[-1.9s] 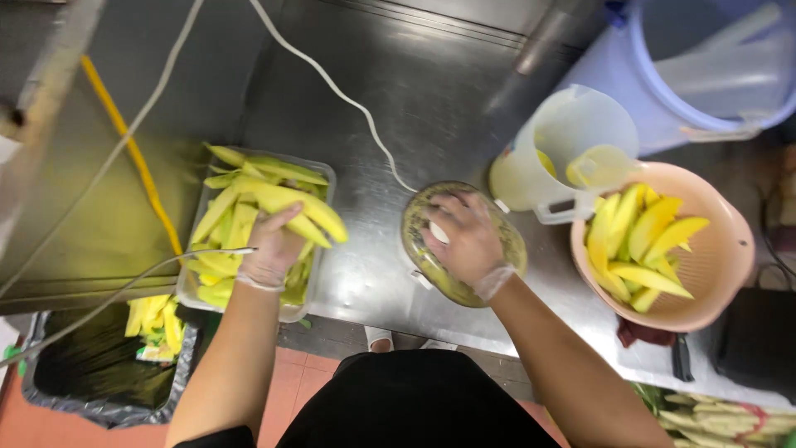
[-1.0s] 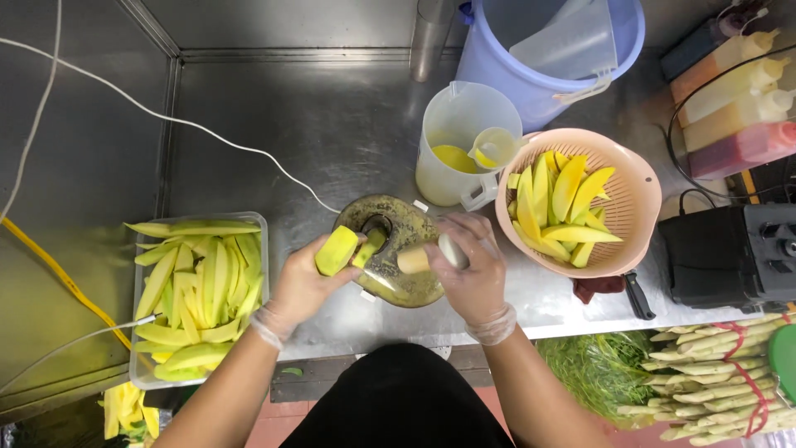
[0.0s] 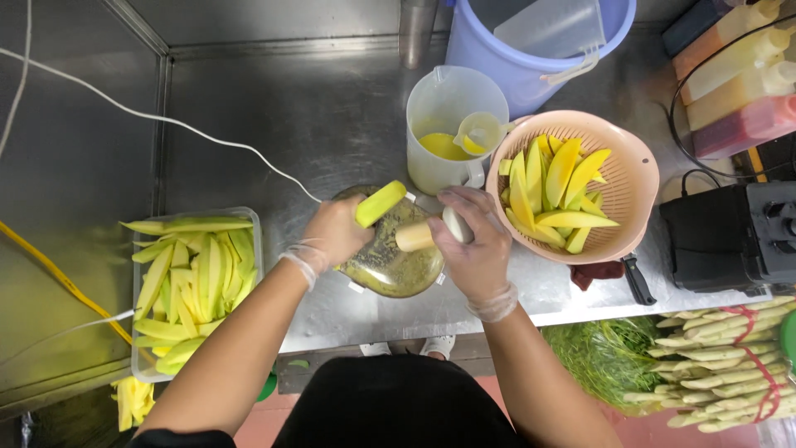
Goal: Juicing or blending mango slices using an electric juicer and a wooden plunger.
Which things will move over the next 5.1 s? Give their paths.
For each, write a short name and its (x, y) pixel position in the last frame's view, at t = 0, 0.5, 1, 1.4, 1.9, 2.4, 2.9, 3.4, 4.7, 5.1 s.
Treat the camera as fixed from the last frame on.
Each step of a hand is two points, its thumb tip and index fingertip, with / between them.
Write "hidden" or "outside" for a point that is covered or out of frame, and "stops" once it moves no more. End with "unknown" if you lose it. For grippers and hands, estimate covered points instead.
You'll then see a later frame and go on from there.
wooden plunger with white cap: (434, 231) (377, 216) (355, 225) (352, 228) (359, 227) (412, 211) (442, 215) (454, 213) (386, 185) (309, 217)
long thick mango slice: (379, 204) (305, 170) (262, 221) (262, 215) (270, 213) (335, 183) (340, 204) (319, 205) hidden hidden
left hand: (368, 225)/(366, 203) (331, 201)/(323, 190) (238, 210)/(256, 201) (231, 209)/(254, 195) (240, 204)/(253, 186) (338, 190)/(334, 165) (326, 201)/(326, 191) (319, 197)/(311, 190) (352, 223)/(363, 216) (228, 258)/(207, 249)
right hand: (433, 220)/(445, 197) (378, 208)/(384, 183) (341, 223)/(336, 210) (341, 229)/(336, 218) (347, 233)/(344, 215) (411, 198)/(414, 171) (452, 200)/(458, 179) (465, 194)/(471, 175) (394, 164)/(390, 149) (302, 210)/(287, 199)

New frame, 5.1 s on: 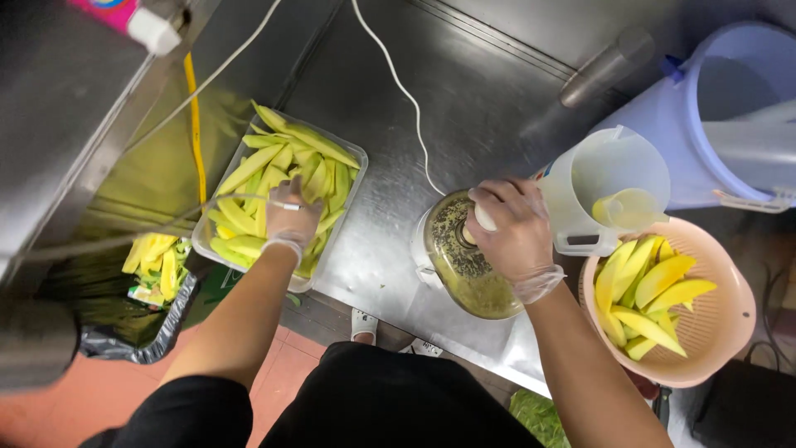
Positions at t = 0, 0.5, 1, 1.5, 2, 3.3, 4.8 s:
wooden plunger with white cap: (481, 220) (471, 233) (471, 232) (478, 235) (474, 250) (608, 280) (462, 200)
pointed mango slice: hidden hidden (354, 166) (400, 192) (411, 197) (471, 183) hidden
left hand: (321, 200)/(304, 181) (311, 178)/(297, 162) (338, 157)/(344, 146) (391, 182)/(398, 171) (405, 191)/(409, 173) (479, 179)/(475, 166) (370, 235)/(373, 234)
right hand: (473, 210)/(473, 195) (464, 219)/(467, 209) (461, 223)/(467, 212) (471, 230)/(474, 224) (461, 247)/(466, 231) (619, 267)/(640, 252) (447, 194)/(451, 180)

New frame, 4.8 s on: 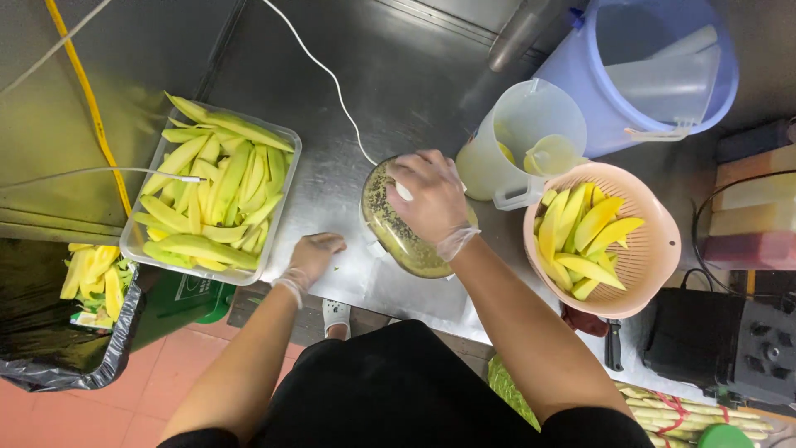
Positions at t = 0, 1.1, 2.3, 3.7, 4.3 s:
wooden plunger with white cap: (404, 190) (400, 201) (397, 171) (383, 176) (383, 178)
left hand: (338, 242)/(342, 239) (358, 256)/(363, 262) (407, 181)/(399, 144) (400, 186)/(383, 150) (401, 186)/(382, 151)
right hand: (388, 188)/(388, 173) (392, 210)/(396, 179) (414, 260)/(412, 262) stops

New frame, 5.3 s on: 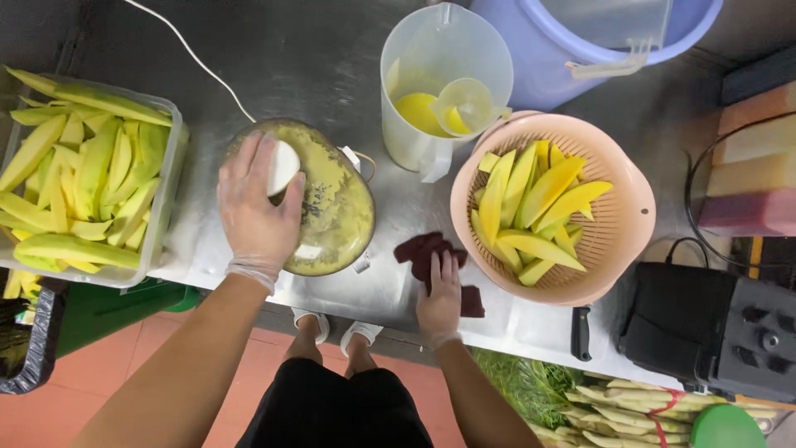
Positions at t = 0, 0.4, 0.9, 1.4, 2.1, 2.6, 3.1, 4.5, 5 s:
wooden plunger with white cap: (280, 167) (276, 169) (280, 217) (280, 217) (280, 217) (319, 202) (321, 202) (309, 215) (302, 225)
dark red cloth: (435, 268) (410, 260) (379, 321) (137, 312) (448, 357) (511, 355) stops
amber plastic juice cup: hidden hidden hidden hidden hidden (376, 279) (433, 289) (392, 45) (447, 55)
left hand: (299, 178)/(271, 136) (298, 178)/(268, 136) (144, 267)/(132, 240) (70, 390)/(85, 368) (201, 309)/(208, 287) (336, 210)/(328, 169) (335, 206)/(327, 165) (327, 202)/(316, 160) (321, 204)/(310, 164)
right hand: (428, 276)/(441, 247) (386, 272)/(378, 245) (367, 307)/(376, 280) (192, 309)/(178, 287) (423, 312)/(425, 301) (385, 309)/(385, 320) (444, 335)/(441, 345) (431, 95)/(418, 114) (450, 110)/(437, 123)

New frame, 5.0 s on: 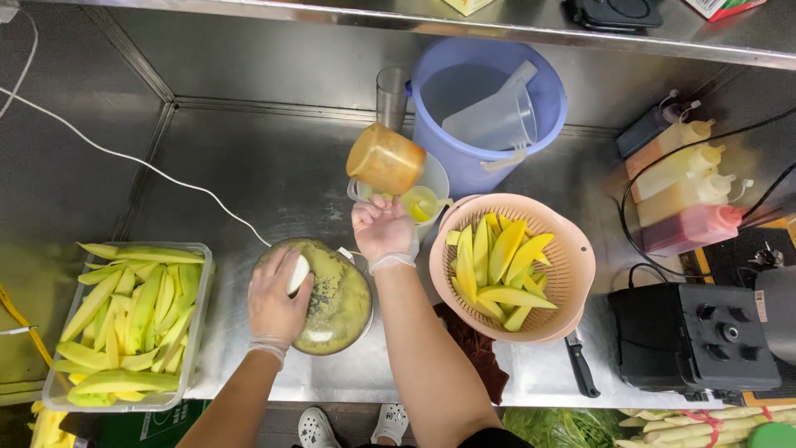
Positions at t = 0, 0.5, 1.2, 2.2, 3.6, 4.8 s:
wooden plunger with white cap: (297, 274) (281, 311) (281, 311) (281, 311) (395, 268) (270, 275)
long green mango slice: (124, 382) (124, 382) (124, 382) (185, 386) hidden hidden
amber plastic juice cup: (386, 159) (415, 282) (443, 365) hidden hidden hidden
left hand: (311, 278)/(299, 248) (252, 312)/(235, 297) (191, 410)/(184, 394) (183, 418)/(170, 401) (383, 279)/(379, 256) (223, 306)/(213, 299)
right hand: (397, 193)/(388, 203) (438, 326)/(428, 329) (466, 370)/(463, 372) (353, 360)/(344, 355) (423, 279)/(432, 249) (317, 281)/(313, 268)

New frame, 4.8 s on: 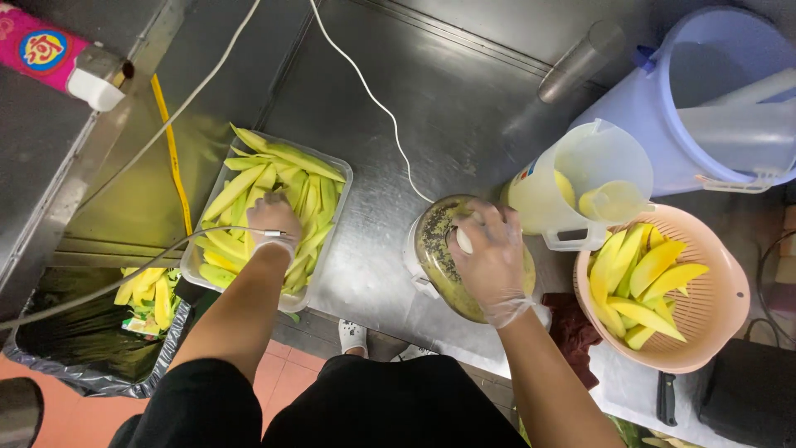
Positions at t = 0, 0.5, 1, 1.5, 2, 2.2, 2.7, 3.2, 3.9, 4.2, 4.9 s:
wooden plunger with white cap: (465, 239) (461, 245) (532, 232) (562, 254) (555, 254) (555, 256) (534, 245) (490, 248) (490, 249) (544, 245) (578, 256)
green mango slice: hidden hidden (443, 240) (495, 235) (492, 241) (492, 243) (489, 249) hidden hidden hidden hidden
tapered mango slice: hidden hidden hidden hidden hidden hidden hidden hidden (344, 156) (481, 217) hidden
left hand: (288, 212)/(278, 201) (288, 209)/(272, 197) (442, 261)/(450, 229) (492, 241)/(489, 232) (531, 228)/(530, 223) (516, 231)/(511, 227) (470, 232)/(474, 203) (326, 195)/(325, 181) (336, 181)/(325, 155) (451, 221)/(475, 193) (531, 249)/(546, 208)
right hand: (456, 235)/(458, 220) (446, 245)/(459, 228) (535, 245)/(553, 219) (607, 260)/(632, 238) (601, 258)/(621, 238) (600, 259)/(620, 239) (568, 245)/(584, 225) (488, 245)/(494, 234) (488, 249)/(499, 232) (561, 249)/(575, 236) (626, 259)/(651, 245)

